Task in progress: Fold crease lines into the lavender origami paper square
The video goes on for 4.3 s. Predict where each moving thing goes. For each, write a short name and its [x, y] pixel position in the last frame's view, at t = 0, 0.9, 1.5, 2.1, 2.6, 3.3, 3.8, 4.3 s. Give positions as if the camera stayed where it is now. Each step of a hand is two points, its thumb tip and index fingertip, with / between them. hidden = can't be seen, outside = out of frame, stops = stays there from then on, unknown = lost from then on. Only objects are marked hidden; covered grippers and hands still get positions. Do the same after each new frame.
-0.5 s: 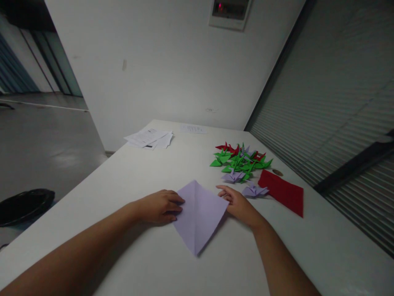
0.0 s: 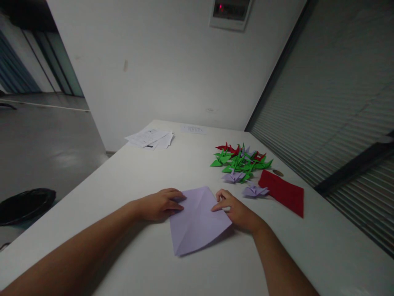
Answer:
lavender paper square: [196, 216] [202, 217] [206, 228] [210, 235] stops
left hand: [175, 212]/[186, 212] [181, 229]/[189, 225] [184, 260]/[197, 245] [185, 241]/[198, 225] [184, 249]/[199, 227] stops

